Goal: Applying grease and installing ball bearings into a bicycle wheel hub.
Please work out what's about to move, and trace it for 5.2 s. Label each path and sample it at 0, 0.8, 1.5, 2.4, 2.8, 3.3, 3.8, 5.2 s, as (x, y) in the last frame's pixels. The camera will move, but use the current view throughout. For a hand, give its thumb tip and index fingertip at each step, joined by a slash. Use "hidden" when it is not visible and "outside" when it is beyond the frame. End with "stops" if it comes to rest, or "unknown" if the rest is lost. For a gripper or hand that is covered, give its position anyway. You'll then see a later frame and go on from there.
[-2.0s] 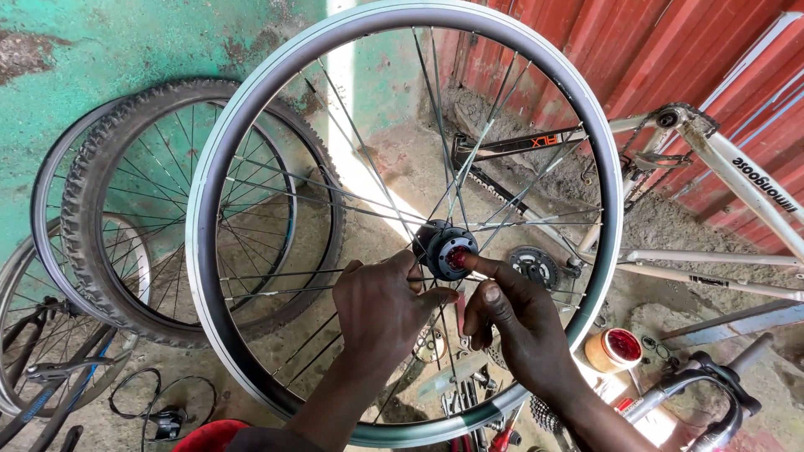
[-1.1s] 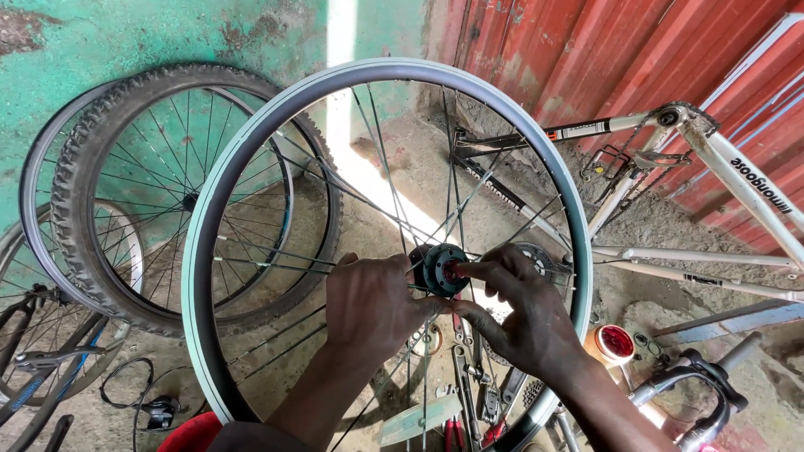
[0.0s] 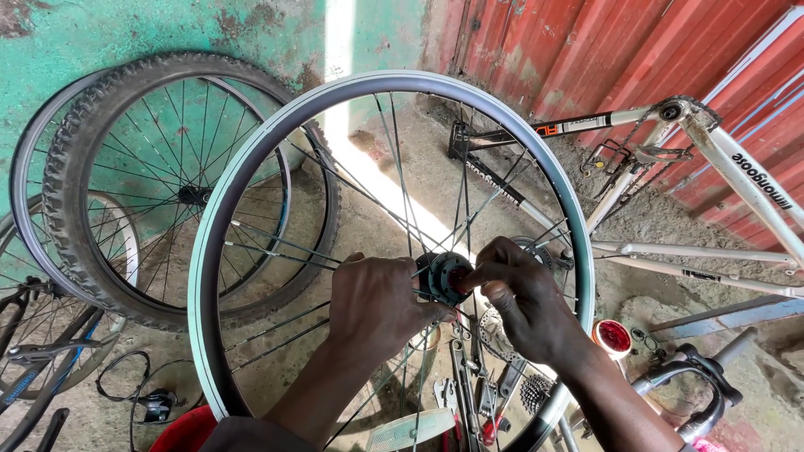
bicycle wheel with black and silver rim, no tire: (440, 276) (418, 261) (417, 248) (502, 214) (478, 228) (426, 241) (438, 240) (429, 244)
left hand: (449, 309)/(409, 293) (427, 294)/(397, 298) (401, 265)/(418, 269) (198, 212)/(199, 217) (459, 312)/(423, 298) (452, 299)/(437, 307) (458, 288)/(422, 310) (446, 296)/(429, 311)
right hand: (489, 281)/(460, 293) outside/(787, 188) (422, 326)/(505, 247) (531, 260)/(587, 210) (504, 267)/(562, 220) (472, 292)/(520, 226) (466, 311)/(468, 255) (441, 327)/(447, 273)

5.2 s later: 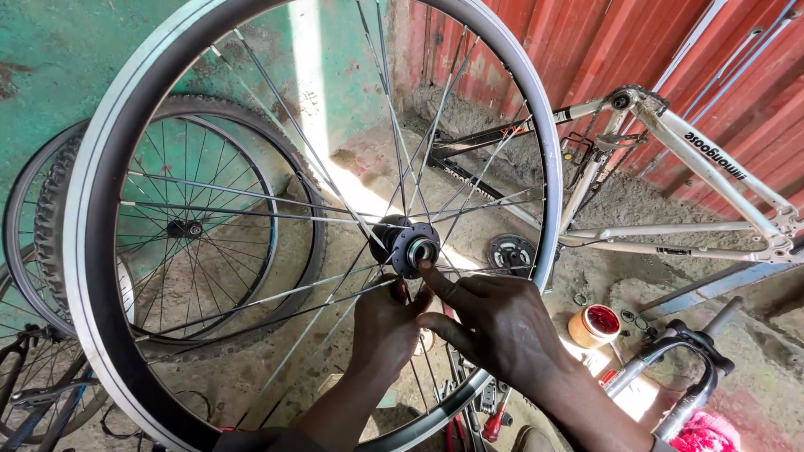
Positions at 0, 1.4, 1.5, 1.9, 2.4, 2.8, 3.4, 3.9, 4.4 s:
bicycle wheel with black and silver rim, no tire: (407, 246) (408, 251) (402, 245) (358, 218) (430, 215) (408, 224) (378, 232) (381, 231) (388, 217)
left hand: (429, 294)/(414, 310) (430, 285)/(410, 315) (429, 283)/(404, 315) (394, 257)/(369, 285) (467, 251)/(443, 281) (452, 261)/(434, 269) (409, 263)/(395, 283) (413, 264)/(400, 282) (420, 254)/(406, 272)
right hand: (420, 321)/(421, 270) (423, 320)/(418, 265) (437, 305)/(430, 278) (555, 245)/(561, 234) (622, 309)/(622, 304) (597, 352)/(601, 321) (600, 340)/(610, 335) (596, 344)/(611, 328) (604, 316)/(604, 310)

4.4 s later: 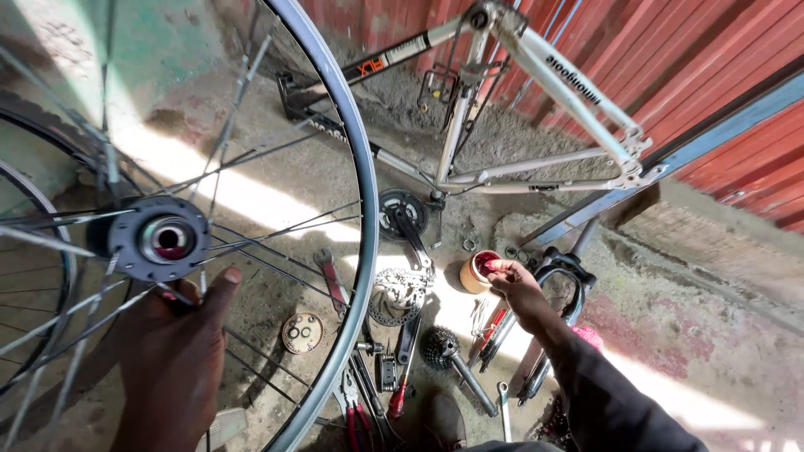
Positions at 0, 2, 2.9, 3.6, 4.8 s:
bicycle wheel with black and silver rim, no tire: (153, 239) (178, 257) outside (16, 221) (152, 214)
left hand: (224, 279)/(206, 311) (134, 267)/(145, 291) (109, 266)/(93, 291) (98, 267)/(75, 306) (209, 271)/(206, 297)
right hand: (490, 275)/(491, 268) (294, 170)/(351, 128) (420, 159)/(424, 158) (368, 311)/(388, 333) (159, 273)/(131, 249)

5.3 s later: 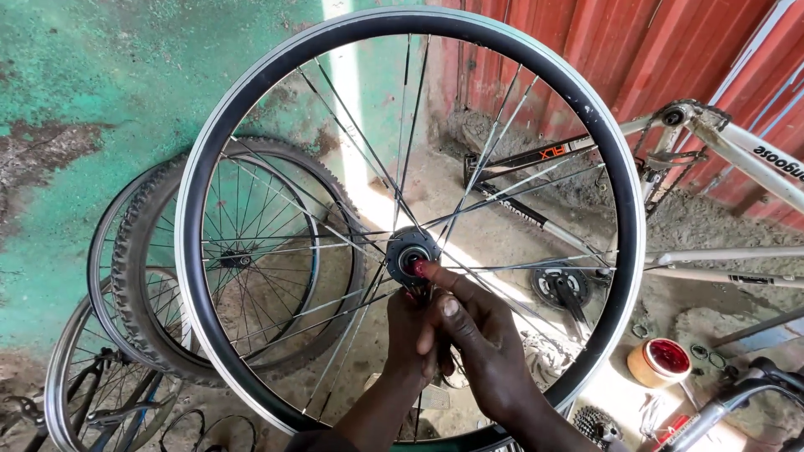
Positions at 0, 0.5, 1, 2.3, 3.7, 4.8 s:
bicycle wheel with black and silver rim, no tire: (412, 255) (416, 254) (425, 257) (428, 264) (603, 217) (709, 236)
left hand: (445, 291)/(454, 297) (443, 296)/(444, 309) (439, 303)/(427, 314) (434, 311)/(420, 325) outside outside
right hand: (445, 299)/(422, 268) (451, 293)/(423, 264) (467, 312)/(451, 265) (472, 297)/(545, 229) (674, 259)/(768, 232) (760, 290)/(751, 290)

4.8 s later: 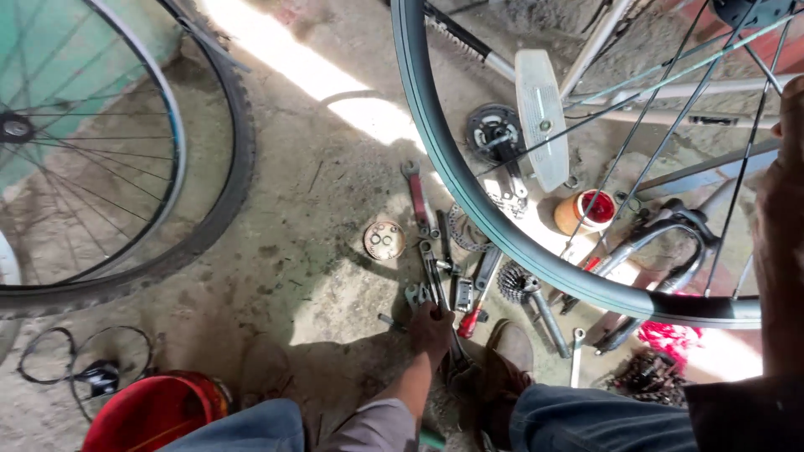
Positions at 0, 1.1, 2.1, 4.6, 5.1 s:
bicycle wheel with black and silver rim, no tire: (747, 19) (670, 24) (633, 52) (510, 187) (493, 158)
left hand: (446, 313)/(440, 316) (404, 271)/(410, 275) (414, 265)/(412, 279) outside outside
right hand: (794, 95)/(773, 99) (733, 74)/(749, 104) (727, 77)/outside (669, 184)/(667, 155) unknown

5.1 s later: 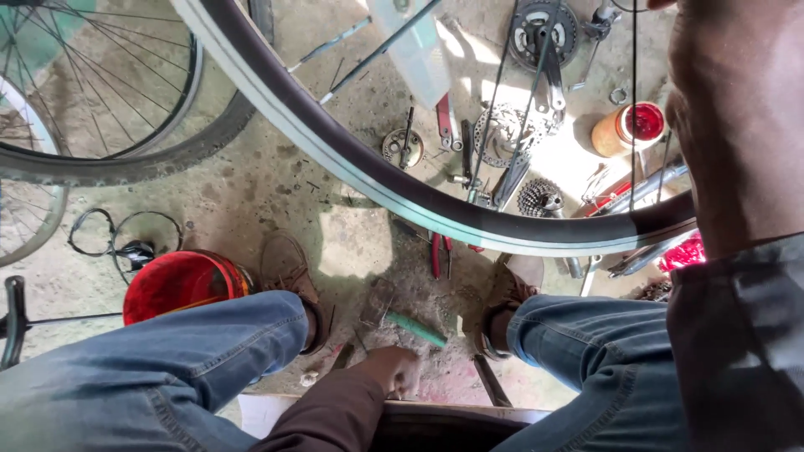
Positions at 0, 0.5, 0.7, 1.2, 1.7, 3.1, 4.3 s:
left hand: (398, 385)/(401, 383) (392, 169)/(387, 160) (220, 91)/(228, 85) outside outside outside outside

